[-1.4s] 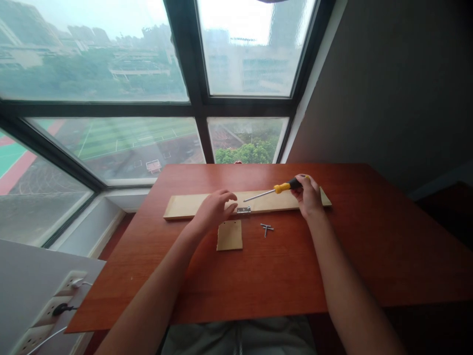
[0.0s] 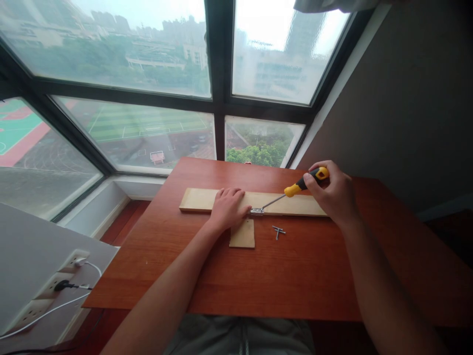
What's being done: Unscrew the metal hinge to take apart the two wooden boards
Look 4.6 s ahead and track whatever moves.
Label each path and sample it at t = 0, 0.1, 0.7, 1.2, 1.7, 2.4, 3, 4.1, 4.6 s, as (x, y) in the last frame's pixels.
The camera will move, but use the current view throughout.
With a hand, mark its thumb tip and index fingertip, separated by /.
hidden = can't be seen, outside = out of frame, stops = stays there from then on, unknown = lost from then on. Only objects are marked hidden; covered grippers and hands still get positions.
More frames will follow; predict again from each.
yellow and black screwdriver: (293, 189) (290, 188) (272, 184) stops
left hand: (249, 206)/(246, 195) (249, 206)/(246, 195) (250, 207)/(246, 196) (249, 206)/(247, 195) (249, 207)/(247, 196) (249, 206)/(246, 195) (249, 207)/(246, 196) (249, 206)/(247, 196) (260, 209)/(264, 209)
right hand: (305, 177)/(310, 173) (300, 176)/(305, 172) (273, 171)/(275, 164) (280, 174)/(271, 163) (279, 172)/(269, 156) (276, 163)/(275, 159) (281, 169)/(272, 160) (277, 170)/(271, 160) (281, 170)/(267, 159)

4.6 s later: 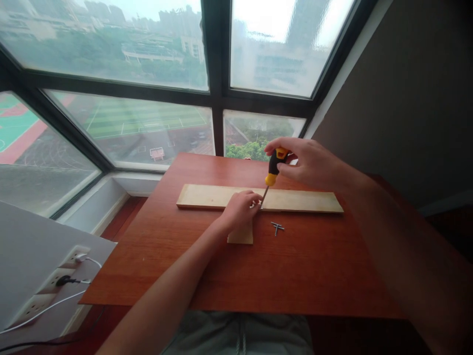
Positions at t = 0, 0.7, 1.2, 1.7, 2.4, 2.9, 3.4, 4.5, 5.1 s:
yellow and black screwdriver: (271, 177) (302, 173) (281, 182) (280, 182) (285, 189) (284, 190) stops
long wooden board: (260, 199) (260, 199) (260, 199) (260, 199) (260, 199) (260, 199) (260, 199) (260, 199) (237, 192)
metal hinge: (254, 206) (254, 206) (254, 206) (255, 207) (256, 207) (259, 207) (261, 217) (258, 218) (258, 218)
silver screw: (261, 205) (264, 204) (271, 208) (279, 213) stops
left hand: (259, 205)/(263, 205) (263, 201)/(262, 202) (269, 224)/(271, 226) (259, 214)/(261, 214) (248, 213)/(251, 205) (253, 212)/(256, 212) (256, 218)/(258, 217) (247, 202)/(244, 188) (245, 195)/(242, 183)
right hand: (280, 165)/(265, 154) (327, 162)/(328, 166) (296, 185)/(293, 186) (293, 189)/(291, 186) (286, 191)/(284, 192) (285, 192)/(284, 194) stops

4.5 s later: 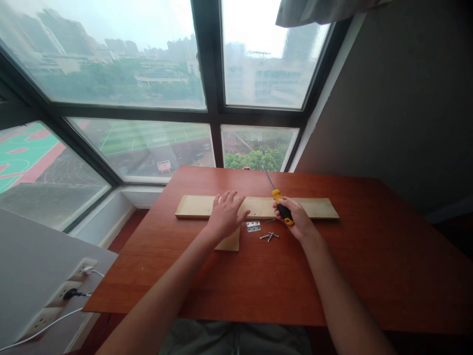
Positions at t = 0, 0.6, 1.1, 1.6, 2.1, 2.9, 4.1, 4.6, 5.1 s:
yellow and black screwdriver: (278, 197) (276, 198) (276, 199) (274, 201) (273, 202) (274, 200) (264, 204) (236, 212) (214, 199)
long wooden board: (256, 207) (235, 201) (179, 199) (183, 197) stops
small square wooden board: (230, 240) (230, 240) (230, 240) (230, 240) (230, 240) (181, 220) (174, 221) stops
left hand: (244, 211)/(241, 198) (243, 204)/(241, 192) (194, 197)/(192, 188) (196, 195)/(193, 186) (209, 197)/(207, 183) (193, 221)/(203, 208) (223, 210)/(222, 213) (213, 206)/(211, 208) (207, 206)/(207, 205)
right hand: (279, 199)/(279, 201) (276, 200)/(276, 202) (276, 201)/(276, 203) (273, 202)/(274, 205) (273, 203)/(273, 205) (273, 202)/(273, 203) (265, 208)/(264, 207) (240, 219)/(238, 215) (218, 206)/(218, 200)

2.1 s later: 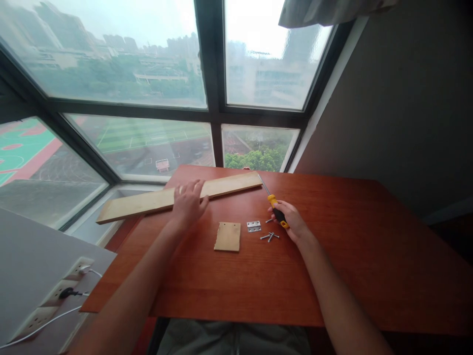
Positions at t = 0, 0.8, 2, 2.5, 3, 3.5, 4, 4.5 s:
yellow and black screwdriver: (273, 202) (274, 201) (264, 205) (236, 212) (214, 198) stops
small square wooden board: (228, 237) (180, 219) (173, 220) stops
left hand: (208, 197)/(207, 183) (192, 221)/(203, 208) (222, 209)/(221, 212) (212, 206)/(210, 208) (206, 206)/(207, 204) (206, 205)/(207, 204) (215, 219)/(213, 217) (210, 219)/(210, 220)
right hand: (272, 203)/(273, 206) (273, 203)/(273, 204) (265, 209)/(264, 208) (239, 219)/(237, 215) (217, 206)/(217, 200) (217, 207)/(216, 199) (245, 211)/(244, 204) (251, 211)/(248, 206)

